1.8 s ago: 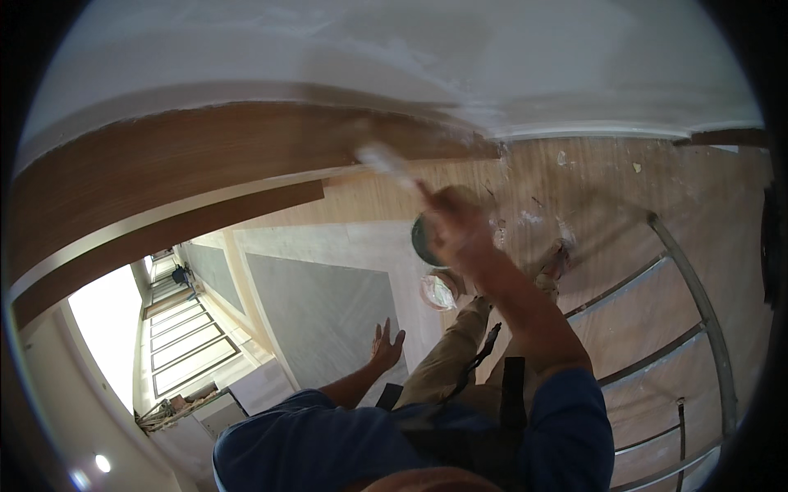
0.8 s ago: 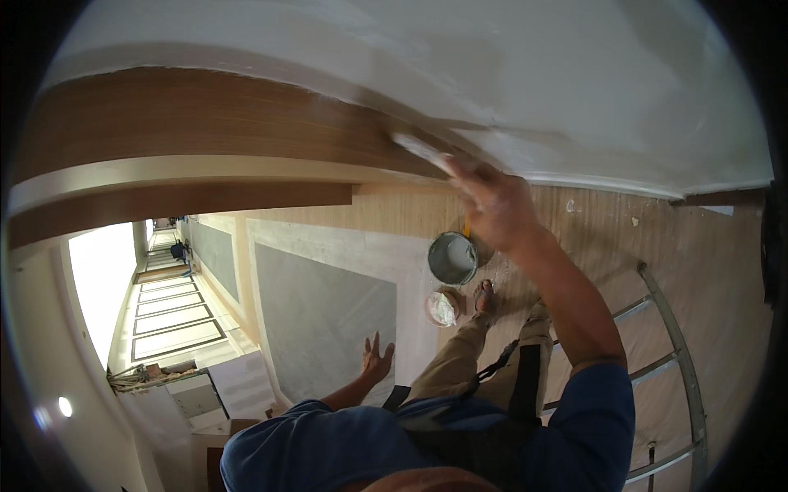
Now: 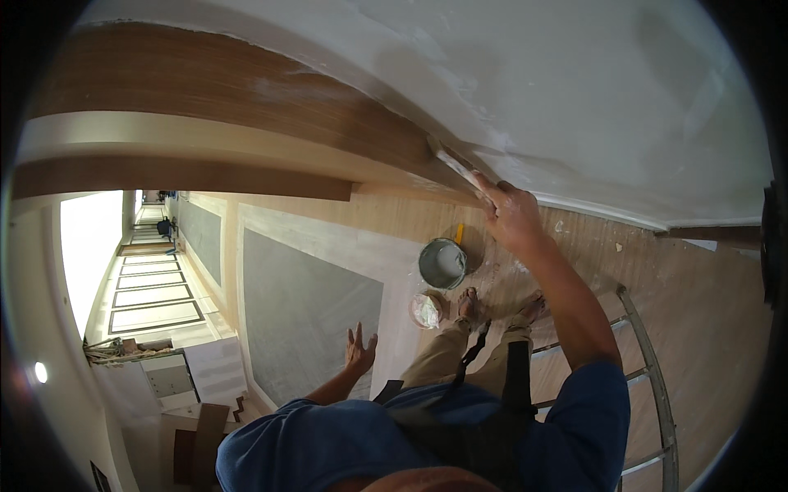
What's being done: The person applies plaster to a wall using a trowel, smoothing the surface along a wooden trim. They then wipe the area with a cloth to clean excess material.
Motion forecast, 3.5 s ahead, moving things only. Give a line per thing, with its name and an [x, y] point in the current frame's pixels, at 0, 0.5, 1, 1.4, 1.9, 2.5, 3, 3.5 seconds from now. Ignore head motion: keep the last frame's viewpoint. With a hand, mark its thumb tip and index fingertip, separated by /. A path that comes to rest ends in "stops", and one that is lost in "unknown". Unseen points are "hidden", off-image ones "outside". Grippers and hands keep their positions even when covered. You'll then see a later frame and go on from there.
paintbrush with orange-tipped handle: [456, 165] [332, 102] [462, 175] [269, 39] [240, 19] [405, 135] [449, 174] [442, 175]
right hand: [471, 187]/[458, 157] [393, 150]/[373, 107] [472, 200]/[475, 178] [318, 96]/[304, 52] [298, 74]/[276, 31] [433, 187]/[430, 158] [470, 216]/[463, 186] [473, 209]/[469, 188]

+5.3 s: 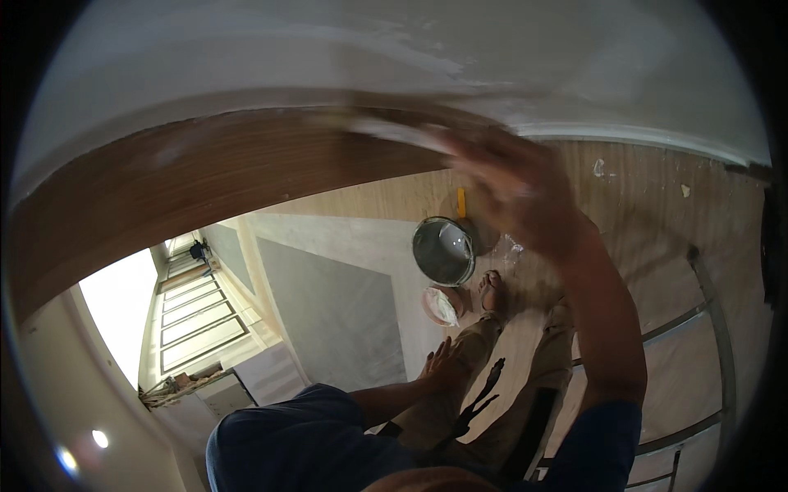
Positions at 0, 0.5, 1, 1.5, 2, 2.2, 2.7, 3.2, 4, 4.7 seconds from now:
paintbrush with orange-tipped handle: [396, 133] [447, 260] [442, 251] [218, 208] [443, 149] [169, 234] [394, 149] [330, 158] [348, 156] hidden
left hand: [469, 372]/[461, 341] [458, 372]/[460, 348] [442, 368]/[445, 351] [458, 350]/[456, 330] [469, 358]/[460, 330] [470, 363]/[462, 337] [465, 370]/[458, 347] [464, 366]/[458, 341] [458, 367]/[448, 334] [398, 365]/[379, 336]
right hand: [469, 179]/[434, 141] [450, 276]/[453, 271] [446, 265]/[447, 264] [366, 307]/[301, 250] [482, 219]/[465, 167] [320, 275]/[241, 220] [465, 203]/[448, 162] [448, 212]/[407, 167] [431, 209]/[357, 150] unknown

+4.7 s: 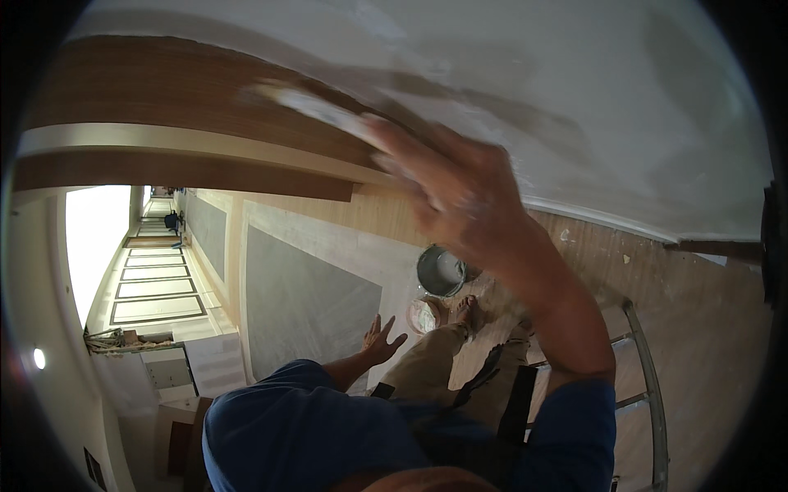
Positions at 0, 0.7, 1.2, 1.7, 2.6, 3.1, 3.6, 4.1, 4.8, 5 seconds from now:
paintbrush with orange-tipped handle: [330, 113] [480, 182] [501, 201] [507, 200] [488, 188] [483, 183] [476, 187] [503, 196] [506, 203] [498, 207]
left hand: [405, 338]/[391, 317] [406, 339]/[394, 320] [438, 356]/[435, 337] [431, 346]/[433, 330] [442, 348]/[440, 328] [445, 347]/[442, 325] [441, 349]/[440, 327] stops
right hand: [411, 178]/[388, 132] [500, 210]/[496, 187] [510, 221]/[510, 205] [512, 226]/[513, 205] [504, 210]/[501, 192] [503, 206]/[498, 189] [498, 209]/[494, 193] [519, 211]/[516, 201] [513, 228]/[512, 208] [510, 232]/[512, 213]

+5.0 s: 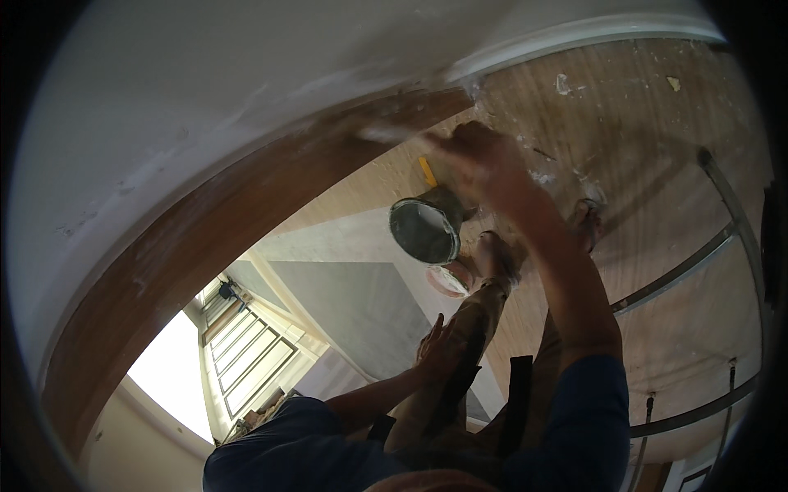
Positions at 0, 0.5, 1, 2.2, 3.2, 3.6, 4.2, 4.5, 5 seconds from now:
paintbrush with orange-tipped handle: [394, 134] [433, 120] [462, 121] [464, 191] [458, 113] [249, 222] [134, 351] hidden hidden
left hand: [463, 347]/[451, 317] [456, 342]/[453, 313] [455, 341]/[453, 315] [467, 353]/[461, 329] [467, 353]/[455, 322] [436, 357]/[420, 329] unknown
right hand: [455, 158]/[427, 128] [468, 161]/[450, 139] [481, 155]/[467, 131] [475, 233]/[477, 210] [478, 145]/[466, 120] [334, 272]/[269, 244] [195, 378]/[130, 366] unknown

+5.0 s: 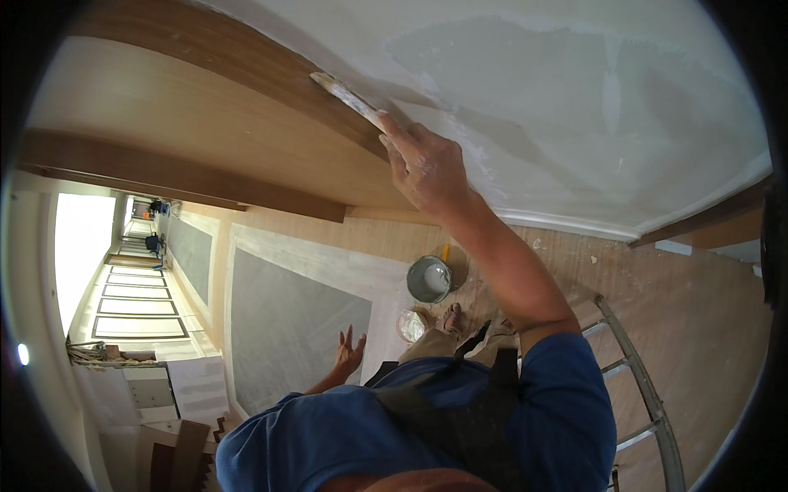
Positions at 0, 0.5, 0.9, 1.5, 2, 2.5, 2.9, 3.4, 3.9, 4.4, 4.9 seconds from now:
paintbrush with orange-tipped handle: [355, 103] [255, 2] [423, 114] outside [394, 63] [487, 190] [541, 255] [465, 296] [431, 303] [370, 286] [370, 286]
right hand: [399, 156]/[392, 127] [253, 39]/[246, 21] [406, 120]/[391, 98] outside unknown

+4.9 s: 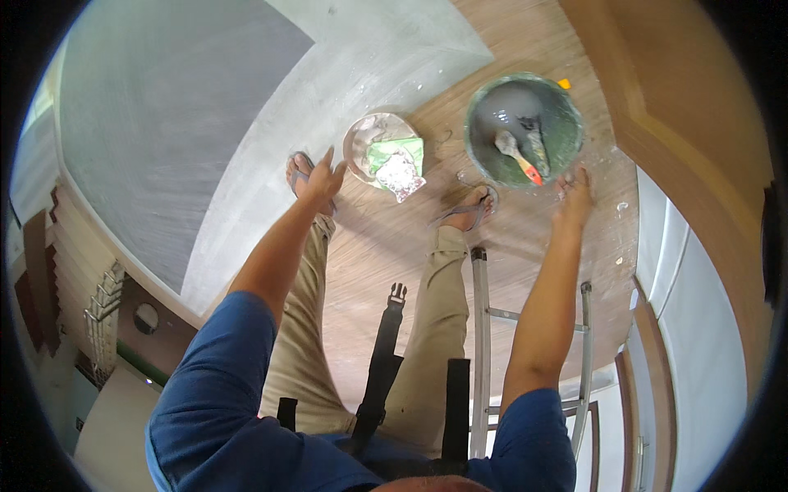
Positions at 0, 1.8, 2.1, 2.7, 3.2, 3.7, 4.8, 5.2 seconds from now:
small bits of debris: hidden hidden hidden [573, 195] [575, 144] [369, 157] [254, 101] [289, 55]
left hand: [339, 168]/[329, 154] [205, 252]/[198, 238] [208, 264]/[199, 252] [325, 302]/[299, 289] [306, 297]/[285, 284] [290, 293]/[277, 279] [277, 291]/[274, 278] [285, 290]/[281, 277]
right hand: [579, 161]/[572, 161] [500, 334]/[504, 331] [529, 285]/[531, 283] [571, 191]/[578, 196] [560, 143]/[563, 148] [365, 161]/[362, 156] [244, 106]/[255, 94] [276, 64]/[291, 49]

